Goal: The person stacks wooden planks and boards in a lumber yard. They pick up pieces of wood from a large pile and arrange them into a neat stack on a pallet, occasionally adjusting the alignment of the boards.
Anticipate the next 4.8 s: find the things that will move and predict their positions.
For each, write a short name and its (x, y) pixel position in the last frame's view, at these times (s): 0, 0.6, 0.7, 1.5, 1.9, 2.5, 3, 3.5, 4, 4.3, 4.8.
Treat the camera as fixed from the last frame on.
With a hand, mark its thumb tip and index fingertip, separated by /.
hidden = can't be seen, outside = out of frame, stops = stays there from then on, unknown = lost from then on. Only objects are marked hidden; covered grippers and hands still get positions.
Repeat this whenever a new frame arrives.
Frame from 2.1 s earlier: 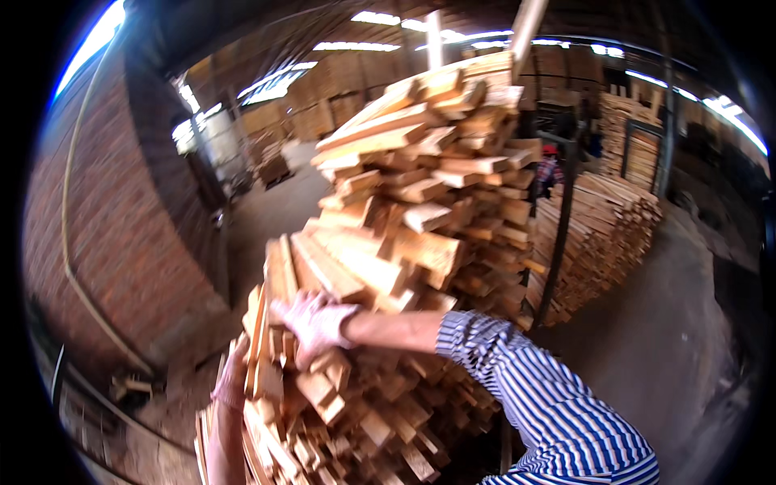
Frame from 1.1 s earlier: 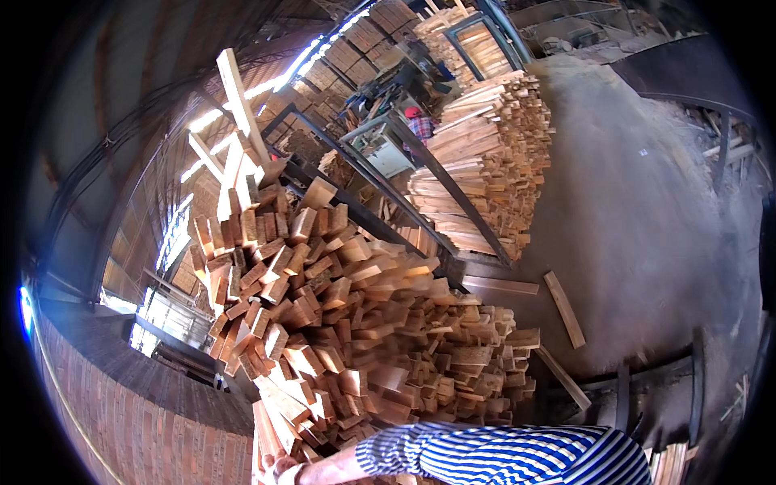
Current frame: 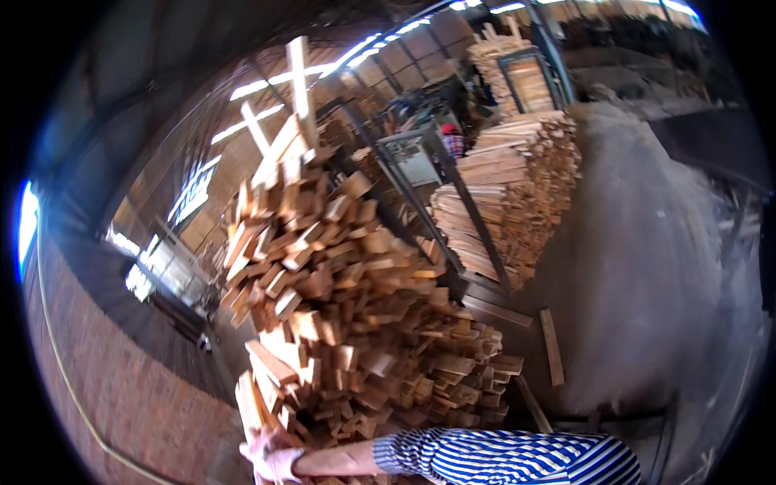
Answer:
bundle of narrow wooden planks: (259, 430) (277, 446) (301, 472) (453, 483) outside outside outside outside outside outside outside
left hand: (254, 421)/(266, 417) (320, 462)/(325, 453) (350, 477)/(353, 466) (484, 478)/(482, 465) (541, 483)/(545, 466) outside (552, 473)/(561, 460) outside outside outside outside
right hand: (261, 468)/(259, 450) outside/(285, 458) outside/(322, 469) (513, 481)/(468, 454) (541, 482)/(521, 475) outside outside/(547, 477) outside outside (536, 480)/(513, 464) outside/(291, 464)

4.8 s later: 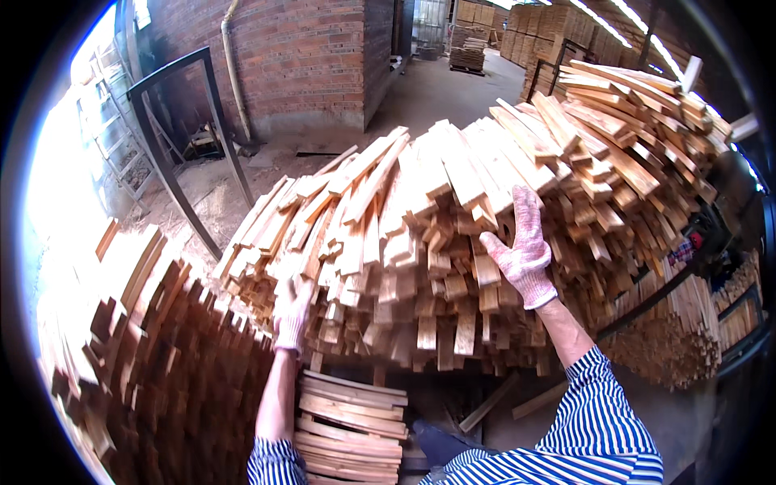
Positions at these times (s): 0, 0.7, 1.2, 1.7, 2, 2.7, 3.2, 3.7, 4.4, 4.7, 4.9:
bundle of wide wooden boards: (370, 200) (391, 167) (416, 157) (408, 158) (395, 165) (413, 169) (399, 207) (402, 263) (435, 453) (407, 471) (389, 466)
left hand: (309, 288)/(290, 280) (377, 204)/(351, 183) (380, 174)/(385, 186) (399, 169)/(396, 181) (385, 177)/(382, 190) (394, 173)/(401, 183) (374, 222)/(380, 230) (388, 292)/(395, 291) (442, 463)/(447, 454) (386, 475)/(401, 470) (362, 471)/(375, 465)
right hand: (480, 243)/(512, 192) (469, 220)/(465, 187) (419, 231)/(420, 182) (374, 198)/(405, 167) (391, 192)/(425, 166) (400, 179)/(435, 168) (390, 220)/(431, 207) (406, 274)/(437, 240) (435, 473)/(421, 428) (373, 481)/(380, 463) (356, 472)/(366, 471)

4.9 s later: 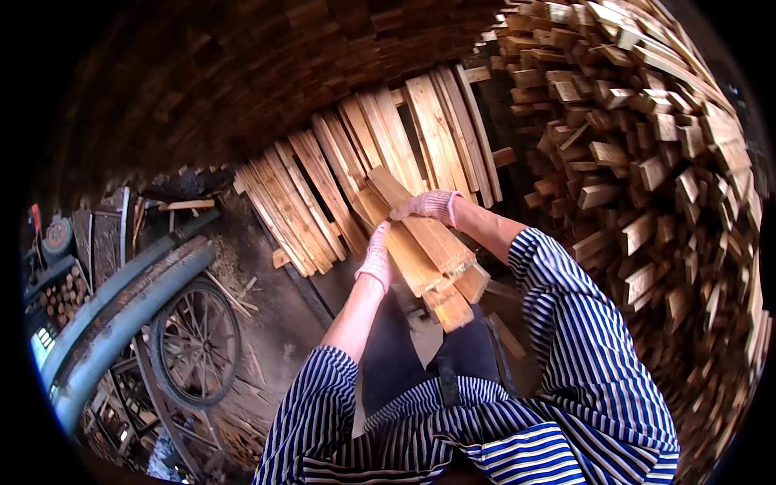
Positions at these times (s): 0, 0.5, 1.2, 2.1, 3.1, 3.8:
bundle of wide wooden boards: (418, 242) (438, 193) (406, 167) stops
left hand: (398, 221)/(413, 228) (450, 209)/(440, 207) (299, 224)/(278, 236) (282, 228)/(269, 227) (274, 229)/(263, 229) (267, 213)/(258, 213)
right hand: (395, 216)/(399, 223) (457, 211)/(461, 175) (346, 201)/(349, 176) (363, 189)/(367, 170) (315, 205)/(310, 182) (285, 227)/(285, 204)

